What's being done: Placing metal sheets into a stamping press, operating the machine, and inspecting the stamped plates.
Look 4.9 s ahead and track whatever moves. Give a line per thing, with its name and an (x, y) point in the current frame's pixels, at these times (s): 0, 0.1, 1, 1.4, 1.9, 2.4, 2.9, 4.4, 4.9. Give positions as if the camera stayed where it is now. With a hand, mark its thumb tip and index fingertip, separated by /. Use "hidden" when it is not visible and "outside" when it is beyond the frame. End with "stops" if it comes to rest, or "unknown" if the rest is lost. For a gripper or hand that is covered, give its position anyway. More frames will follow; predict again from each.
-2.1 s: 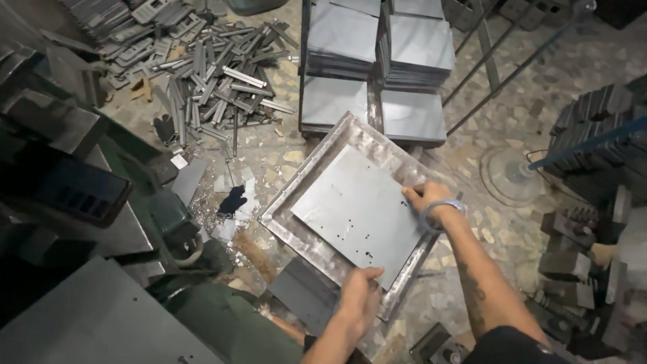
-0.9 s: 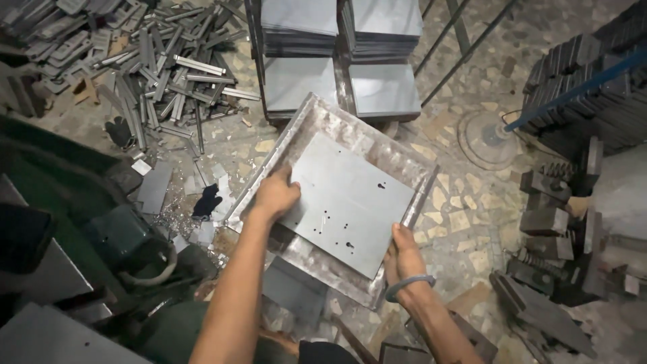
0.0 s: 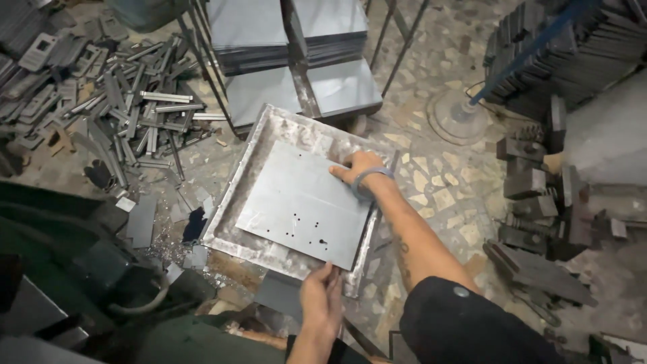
stack of punched metal plates: (306, 204) (306, 204) (310, 203) (315, 206) (270, 239) stops
left hand: (329, 264)/(332, 262) (327, 266)/(331, 262) (251, 208)/(237, 200) (265, 216)/(255, 205) outside outside outside outside outside
right hand: (332, 172)/(346, 168) (333, 171)/(345, 165) (350, 216)/(350, 214) (358, 221)/(357, 214) (227, 309)/(230, 290) (188, 349)/(201, 338) (205, 333)/(223, 324) unknown

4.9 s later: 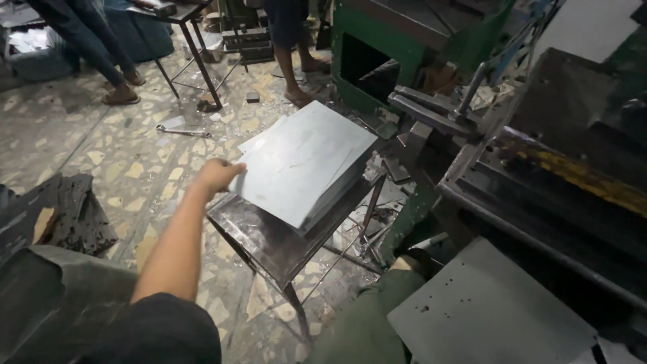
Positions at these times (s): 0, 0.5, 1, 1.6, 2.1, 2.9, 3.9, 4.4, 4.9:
punched gray metal plate: hidden (482, 332) (492, 348) (492, 348) (492, 348) (492, 348) hidden hidden hidden
gray metal sheet: (302, 162) (354, 224) (535, 264) (552, 232) (554, 238) (568, 248) (474, 349) (476, 339) (473, 334)
gray metal sheet: hidden (299, 146) (299, 146) (299, 146) (299, 146) (299, 146) (299, 146) (300, 150) (249, 154)
left hand: (242, 165)/(228, 166) (284, 236)/(293, 233) (457, 238)/(459, 240) (479, 208)/(481, 219) (486, 212)/(487, 220) (503, 216)/(507, 225) (406, 321)/(403, 303) (318, 173)/(309, 151) (223, 172)/(225, 172)

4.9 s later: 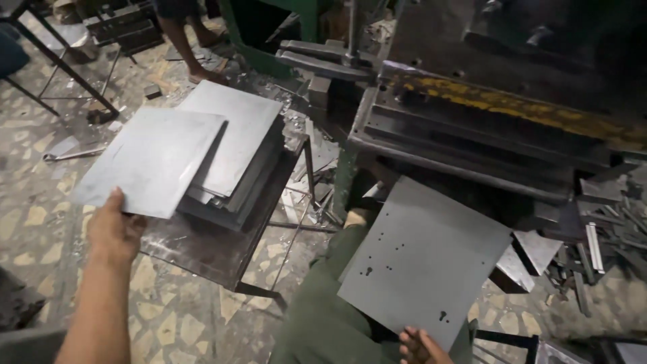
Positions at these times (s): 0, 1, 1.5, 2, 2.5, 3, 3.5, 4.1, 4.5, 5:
gray metal sheet: (426, 261) (427, 278) (427, 278) (427, 278) (427, 278) (427, 278) (427, 278) (427, 278) hidden hidden
gray metal sheet: (152, 162) (452, 192) (455, 159) (462, 159) (475, 165) (477, 169) (466, 168) (460, 204) (430, 288) (433, 285)
left hand: (118, 192)/(123, 191) (433, 222)/(432, 225) (400, 156)/(409, 166) (409, 155)/(412, 165) (424, 162)/(430, 170) (427, 160)/(431, 169) (418, 179)/(416, 198) (367, 203)/(387, 214) (382, 287)/(385, 272) (386, 275)/(381, 252)
right hand: (426, 335)/(412, 329) (475, 254)/(468, 251) (478, 184)/(473, 180) (485, 182)/(483, 179) (499, 187)/(497, 186) (502, 185)/(499, 186) (493, 202)/(485, 201) (486, 244)/(476, 234) outside/(423, 357) (418, 362)/(402, 358)

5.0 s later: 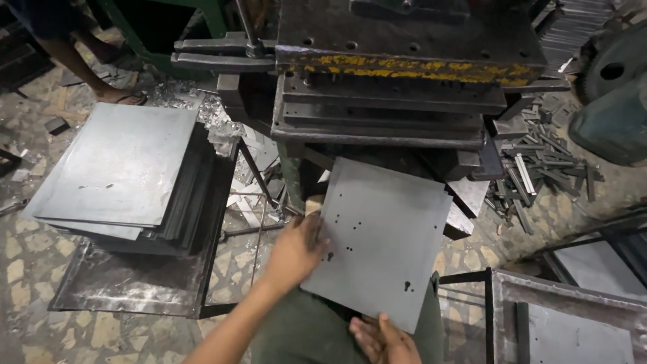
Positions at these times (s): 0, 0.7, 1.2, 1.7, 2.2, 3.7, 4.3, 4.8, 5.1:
gray metal sheet: (118, 163) (92, 176) (44, 196) (302, 201) (372, 141) (384, 121) (385, 126) (381, 144) (387, 241)
left hand: (330, 247)/(322, 226) (72, 204)/(12, 221) outside (262, 267)/(264, 255) (325, 168)/(331, 172) (336, 129)/(343, 139) (337, 128)/(343, 137) (330, 173)/(335, 172) (327, 291)/(332, 289)
right hand: (384, 316)/(371, 318) (375, 302)/(363, 306) (373, 299)/(359, 304) (347, 312)/(340, 291) (394, 173)/(389, 172) (402, 131)/(403, 132) (403, 131)/(400, 134) (405, 176)/(399, 184) (394, 310)/(401, 290)

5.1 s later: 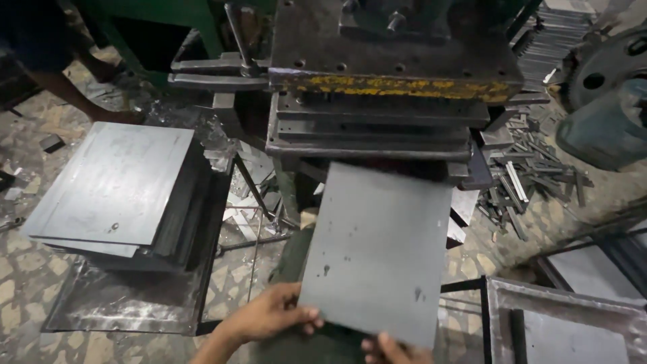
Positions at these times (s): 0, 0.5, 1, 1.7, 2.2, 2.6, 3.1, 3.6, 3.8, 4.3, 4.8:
gray metal sheet: (377, 253) (366, 250) (376, 237) (367, 250) (363, 258) stops
gray metal sheet: (112, 182) (112, 182) (56, 210) (169, 212) (347, 192) (356, 145) (354, 137) (370, 138) (371, 136) (373, 141) (378, 156)
left hand: (316, 307)/(322, 304) (257, 226)/(250, 215) (39, 251)/outside (170, 290)/(173, 280) (358, 231)/(360, 228) (304, 156)/(318, 162) (304, 146)/(315, 154) (318, 147)/(328, 155) (319, 148)/(329, 155) (321, 146)/(331, 153) (319, 176)/(322, 178)
right hand: (387, 323)/(394, 302) (373, 324)/(365, 332) (379, 303)/(367, 309) (355, 318)/(346, 319) (398, 239)/(387, 236) (389, 156)/(382, 155) (383, 147)/(382, 147) (400, 145)/(395, 146) (399, 145)/(395, 147) (401, 145)/(396, 147) (405, 175)/(395, 176)

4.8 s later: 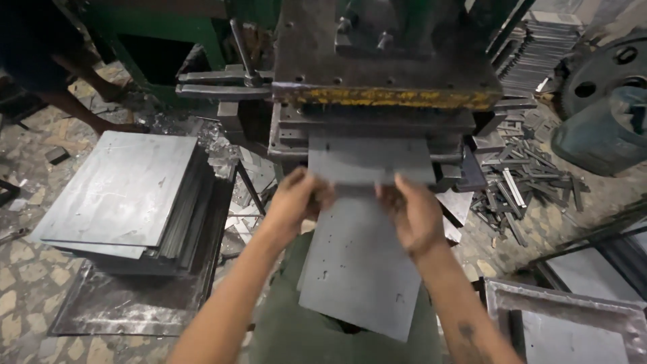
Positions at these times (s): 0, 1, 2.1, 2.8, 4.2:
gray metal sheet: (370, 161) (357, 257) stops
gray metal sheet: (120, 187) (114, 196) (275, 227) (349, 149) (367, 148)
left hand: (318, 183)/(321, 185) (123, 231)/(113, 218) (273, 295)/(271, 271) (303, 161)/(315, 167) (319, 154)/(330, 163)
right hand: (401, 182)/(392, 183) (388, 312)/(378, 321) (348, 340)/(344, 323) (387, 162)/(380, 165) (403, 154)/(398, 156)

